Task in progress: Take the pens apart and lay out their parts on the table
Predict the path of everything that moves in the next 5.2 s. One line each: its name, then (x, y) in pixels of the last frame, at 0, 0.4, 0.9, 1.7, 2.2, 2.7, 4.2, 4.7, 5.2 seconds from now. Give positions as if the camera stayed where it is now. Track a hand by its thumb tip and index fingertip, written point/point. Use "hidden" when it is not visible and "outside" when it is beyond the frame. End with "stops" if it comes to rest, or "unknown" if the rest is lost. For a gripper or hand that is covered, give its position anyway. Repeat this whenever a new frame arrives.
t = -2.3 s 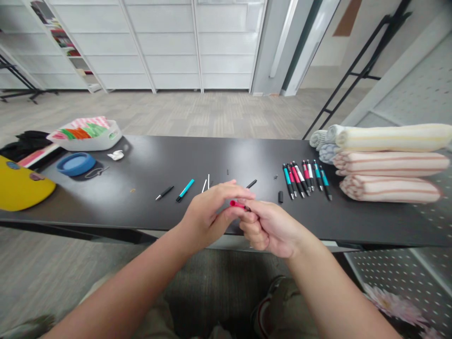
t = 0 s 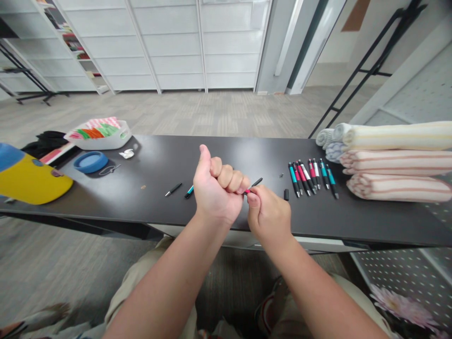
red pen barrel with black top: (246, 192) (251, 180) (261, 188) (265, 189) (242, 193) (255, 189) (251, 192) (244, 197) (238, 211)
left hand: (197, 143)/(211, 182) (243, 156)/(246, 172) (255, 196)/(247, 193) (258, 191)/(247, 207) (249, 192)/(242, 184) (247, 195)/(244, 190) (246, 197)/(241, 194) (244, 202)/(242, 200) (233, 215)/(231, 215)
right hand: (251, 195)/(246, 201) (261, 172)/(266, 200) (268, 172)/(274, 198) (276, 179)/(273, 203) (250, 185)/(264, 207) unknown

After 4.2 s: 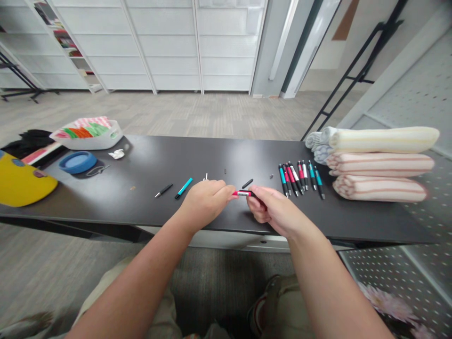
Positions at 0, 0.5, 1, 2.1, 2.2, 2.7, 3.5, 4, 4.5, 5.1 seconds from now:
red pen barrel with black top: (240, 193) (233, 198) (228, 212) (235, 209) stops
left hand: (236, 198)/(231, 195) (233, 204)/(232, 201) (223, 216)/(222, 217) (236, 213)/(227, 215) stops
right hand: (251, 187)/(259, 207) (237, 200)/(247, 215) (233, 212)/(242, 225) (235, 198)/(236, 222) (236, 199)/(238, 222) (238, 201)/(246, 223) (239, 201)/(249, 221) (247, 194)/(249, 219) (245, 194)/(247, 218) (245, 194)/(244, 217)

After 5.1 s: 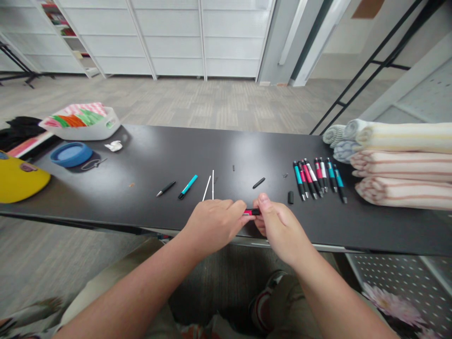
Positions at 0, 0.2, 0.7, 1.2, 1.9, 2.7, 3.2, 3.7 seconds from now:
red pen barrel with black top: (248, 212) (248, 213) (247, 211) (245, 211) (246, 210) (250, 205) (252, 202) hidden
left hand: (249, 218)/(236, 217) (250, 218)/(237, 217) (250, 218)/(237, 217) (250, 218)/(245, 212) (247, 215)/(236, 222) (255, 213)/(240, 226) (253, 212)/(255, 216) (257, 218)/(254, 222)
right hand: (261, 199)/(256, 222) (261, 199)/(257, 223) (261, 197)/(261, 223) (249, 208)/(260, 228) (247, 207)/(260, 223) (257, 199)/(266, 224) (251, 203)/(251, 203) outside/(329, 209)

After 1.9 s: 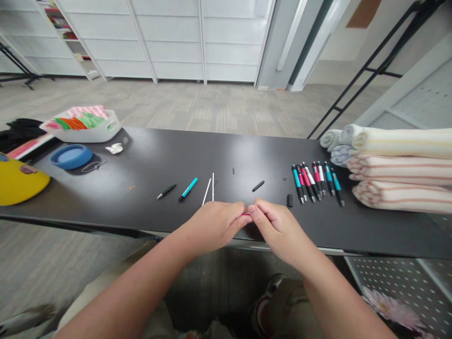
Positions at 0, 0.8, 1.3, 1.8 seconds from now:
red pen barrel with black top: (246, 213) (250, 208) (252, 205) hidden
left hand: (247, 218)/(237, 224) (255, 216)/(240, 229) (253, 215)/(255, 219) (257, 221)/(254, 225)
right hand: (248, 209)/(260, 226) (258, 202)/(266, 227) (252, 206)/(251, 206) outside/(327, 212)

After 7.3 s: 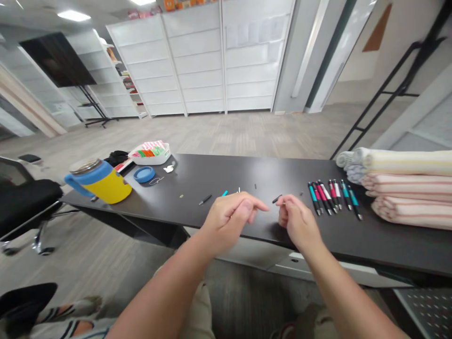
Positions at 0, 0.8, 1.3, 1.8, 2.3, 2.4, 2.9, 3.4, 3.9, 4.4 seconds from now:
red pen barrel with black top: hidden hidden (276, 216) (274, 217) (262, 212) (268, 216) (273, 221) (236, 200) (239, 203) (270, 212)
left hand: (253, 210)/(269, 216) (261, 219)/(264, 222) (269, 225)/(266, 214) (275, 222)/(273, 220) (267, 216)/(267, 212) (271, 219)/(271, 216) (273, 223)/(275, 220) (237, 204)/(238, 198) (237, 206)/(238, 200) (271, 222)/(267, 218)
right hand: (298, 199)/(288, 203) (287, 206)/(284, 198) (289, 203)/(291, 197) (293, 202)/(296, 201) (278, 210)/(270, 206) (269, 214)/(260, 215) (270, 217)/(261, 213) (251, 214)/(239, 206) (250, 215)/(241, 208) (287, 193)/(276, 201)

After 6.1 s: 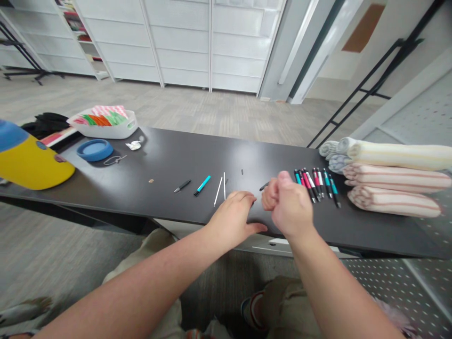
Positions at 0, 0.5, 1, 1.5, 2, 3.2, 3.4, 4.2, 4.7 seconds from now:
red pen barrel with black top: hidden hidden hidden (288, 204) (263, 192) (279, 204) (262, 194) (268, 207) (309, 185)
left hand: (266, 229)/(260, 204) (266, 221)/(262, 214) (266, 218)/(260, 194) (260, 223)/(258, 187) (259, 221)/(256, 188) (259, 219)/(258, 191) stops

